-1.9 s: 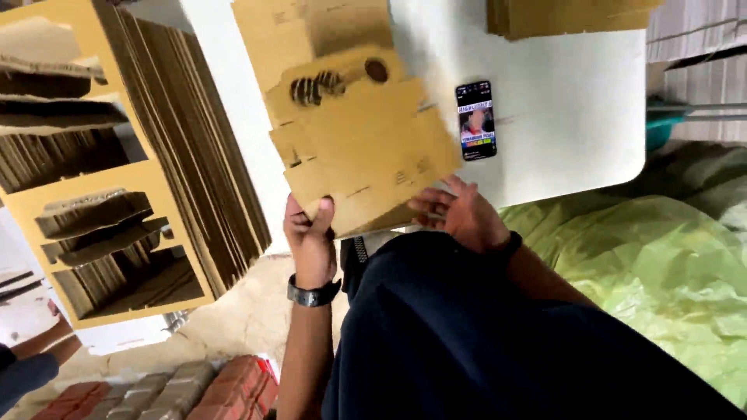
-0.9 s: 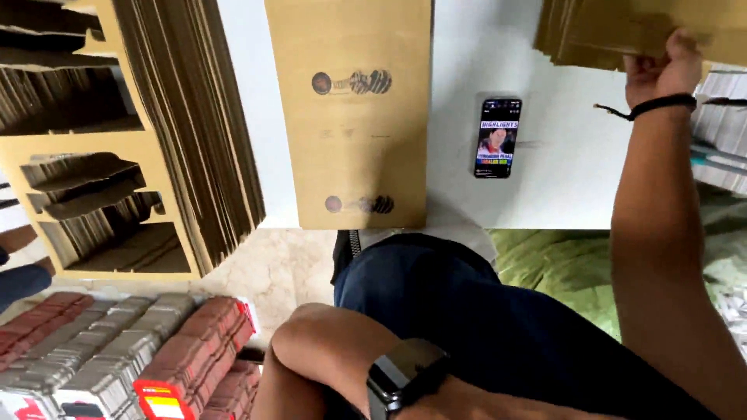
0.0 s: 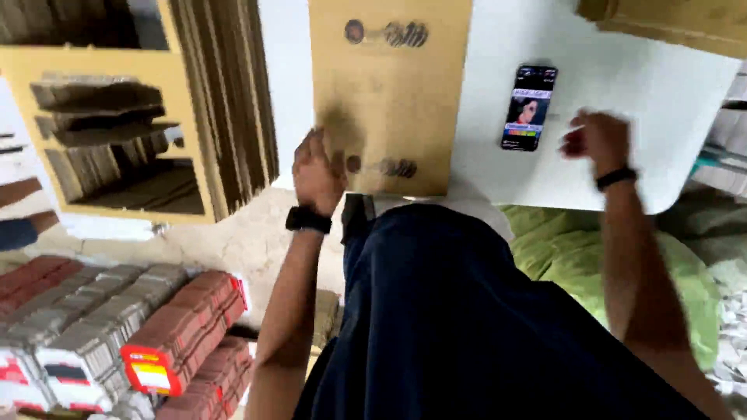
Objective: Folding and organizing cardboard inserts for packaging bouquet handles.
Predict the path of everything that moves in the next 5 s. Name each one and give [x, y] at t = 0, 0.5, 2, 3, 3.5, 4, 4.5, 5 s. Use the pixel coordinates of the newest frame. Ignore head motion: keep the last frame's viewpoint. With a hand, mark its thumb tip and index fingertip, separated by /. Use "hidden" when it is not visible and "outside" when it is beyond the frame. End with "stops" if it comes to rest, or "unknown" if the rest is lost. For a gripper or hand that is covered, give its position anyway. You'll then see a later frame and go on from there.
die-cut brown cardboard blanks: hidden hidden hidden [519, 142] [558, 192] [704, 38] outside outside
left hand: [343, 160]/[327, 144] [336, 185]/[324, 172] [229, 195]/[210, 195] [336, 172]/[318, 152] [334, 168]/[317, 155] [328, 167]/[312, 157] [335, 152]/[309, 133] [418, 92]/[413, 65]
right hand: [576, 117]/[569, 128] [428, 180]/[448, 164] [427, 179]/[445, 172] [507, 176]/[534, 192] [579, 231]/[592, 239] outside outside [688, 32]/outside

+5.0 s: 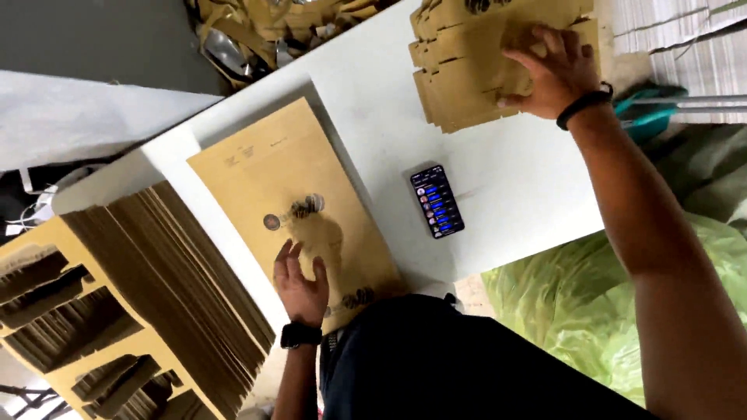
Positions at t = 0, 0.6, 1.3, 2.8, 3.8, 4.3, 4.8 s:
die-cut brown cardboard blanks: [508, 56] [509, 49] [526, 101] [293, 363] [521, 89] [500, 99] [516, 127]
left hand: [318, 258]/[303, 242] [418, 140]/[422, 115] [375, 181]/[374, 162] [245, 330]/[293, 308] [270, 254]/[269, 239] [275, 262]/[273, 247] [270, 265]/[270, 254]
right hand: [504, 108]/[507, 52] [526, 107]/[539, 98] [531, 107]/[533, 100] [322, 326]/[309, 284] [536, 79]/[533, 69] [545, 83]/[542, 74] [610, 121]/[607, 106]

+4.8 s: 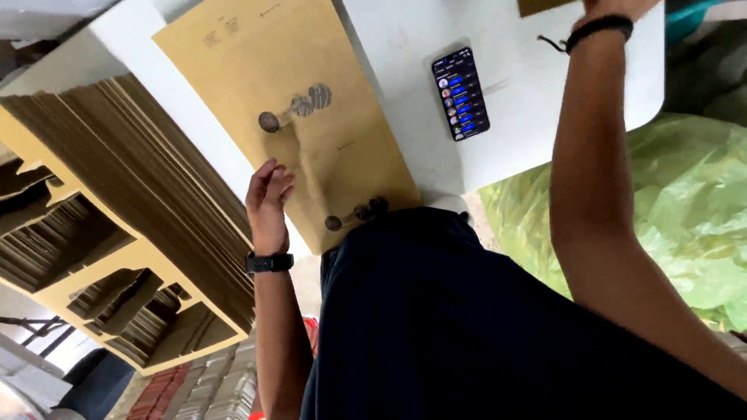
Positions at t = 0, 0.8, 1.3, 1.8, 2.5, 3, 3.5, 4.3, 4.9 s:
die-cut brown cardboard blanks: [560, 3] [578, 41] [580, 27] stops
left hand: [279, 171]/[276, 161] [304, 232]/[289, 227] [304, 232]/[293, 225] stops
right hand: outside [588, 71]/[594, 67] [490, 100]/[484, 83] [475, 96]/[456, 80] [475, 100]/[474, 78] [454, 96]/[456, 70] [478, 85]/[464, 67] [490, 98]/[455, 68] [477, 98]/[444, 64]

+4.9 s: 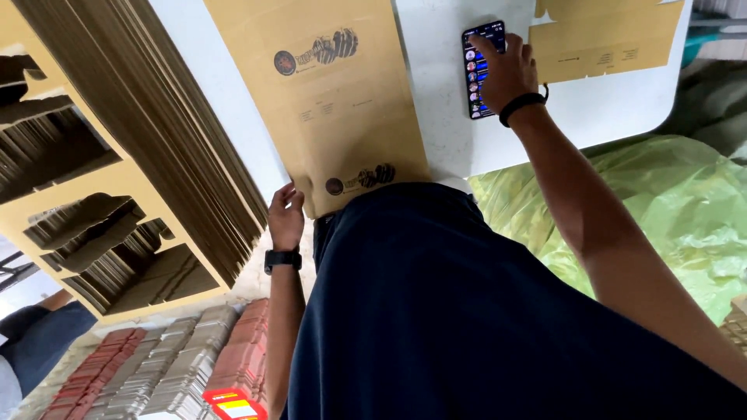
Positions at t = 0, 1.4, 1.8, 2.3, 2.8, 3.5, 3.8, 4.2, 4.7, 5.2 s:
left hand: [299, 194]/[293, 184] [298, 194]/[293, 185] [300, 194]/[294, 185] [301, 196]/[295, 186] [301, 197]/[292, 187] [308, 204]/[302, 195] [306, 206]/[302, 197] [305, 207]/[302, 198] [303, 210]/[301, 197] [299, 203]/[298, 196]
right hand: [501, 79]/[474, 38] [512, 81]/[501, 39] [501, 84]/[504, 84] [479, 60]/[473, 37] [503, 98]/[506, 107] [476, 125]/[482, 100] [478, 120]/[487, 93] [482, 118]/[486, 97] [479, 116]/[486, 97] [430, 168]/[441, 150]

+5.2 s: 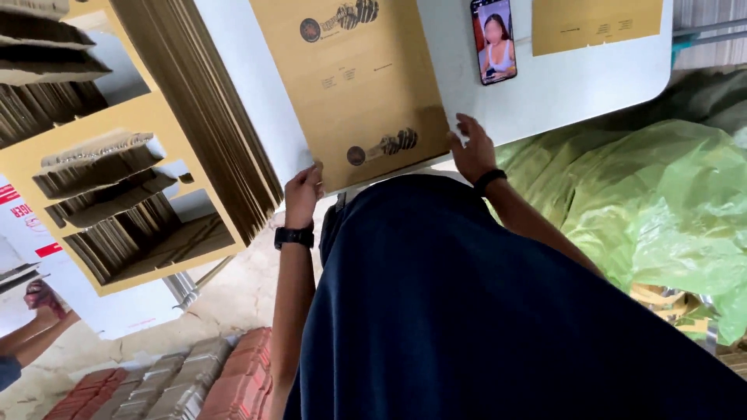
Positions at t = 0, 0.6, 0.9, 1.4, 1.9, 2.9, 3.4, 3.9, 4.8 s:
left hand: [319, 169]/[316, 167] [327, 170]/[319, 163] [326, 168]/[318, 163] [322, 170]/[314, 168] [318, 168]/[314, 161] [320, 167]/[314, 162] [313, 164]/[309, 158] [319, 167]/[310, 156] [339, 195]/[319, 174]
right hand: [449, 133]/[458, 116] [424, 144]/[443, 123] [427, 142]/[444, 123] [430, 148]/[441, 128] [531, 349]/[505, 344] [437, 149]/[438, 157] [432, 146]/[443, 118] [433, 133]/[443, 116] [444, 157]/[434, 125]

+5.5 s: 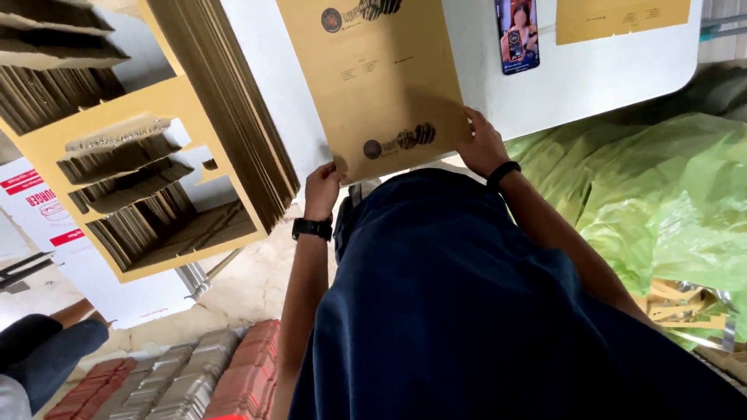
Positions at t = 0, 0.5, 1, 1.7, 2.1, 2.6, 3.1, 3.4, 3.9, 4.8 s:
printed foil-backed cardboard sheets: [366, 29] [367, 24] [366, 25] [366, 27] [365, 26] [362, 14] outside outside outside outside
left hand: [346, 174]/[338, 161] [351, 169]/[341, 162] [358, 151]/[349, 144] [361, 142]/[353, 144] [348, 139]/[343, 139] [299, 132]/[330, 135] [307, 51]/[293, 43] outside outside outside
right hand: [455, 145]/[461, 108] [449, 144]/[462, 112] [452, 138]/[459, 113] [452, 121]/[461, 111] [492, 93]/[483, 91] [458, 64]/[454, 59] outside outside outside outside

